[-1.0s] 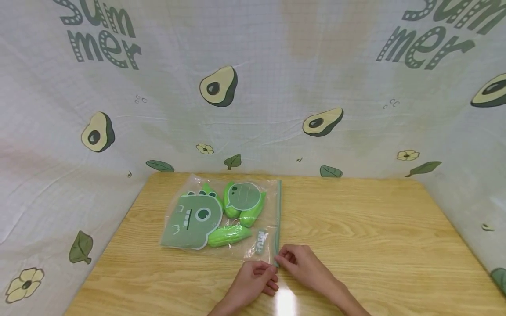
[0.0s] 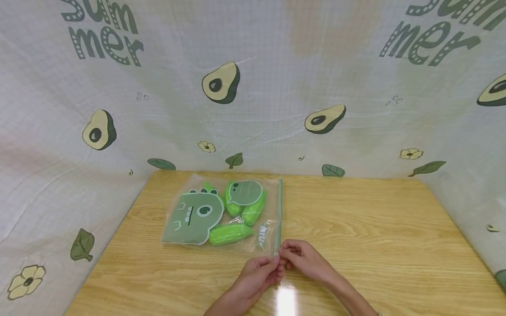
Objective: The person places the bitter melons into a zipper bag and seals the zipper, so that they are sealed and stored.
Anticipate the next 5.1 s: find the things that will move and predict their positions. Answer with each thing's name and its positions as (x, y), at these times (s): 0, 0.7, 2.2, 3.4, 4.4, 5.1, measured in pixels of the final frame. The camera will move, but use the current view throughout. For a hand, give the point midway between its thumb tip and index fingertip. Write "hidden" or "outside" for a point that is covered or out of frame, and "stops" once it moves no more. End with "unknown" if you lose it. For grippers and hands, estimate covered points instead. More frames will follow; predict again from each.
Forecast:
right hand: (280, 258) (280, 254) (282, 242) (282, 232) (282, 225) (283, 220)

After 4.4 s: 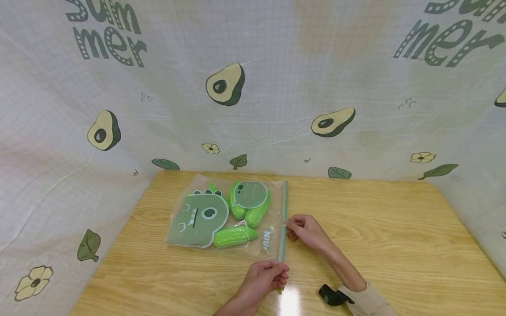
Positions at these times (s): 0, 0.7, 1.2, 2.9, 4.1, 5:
right hand: (287, 228) (288, 224) (288, 221) (289, 211) (288, 203) (288, 197)

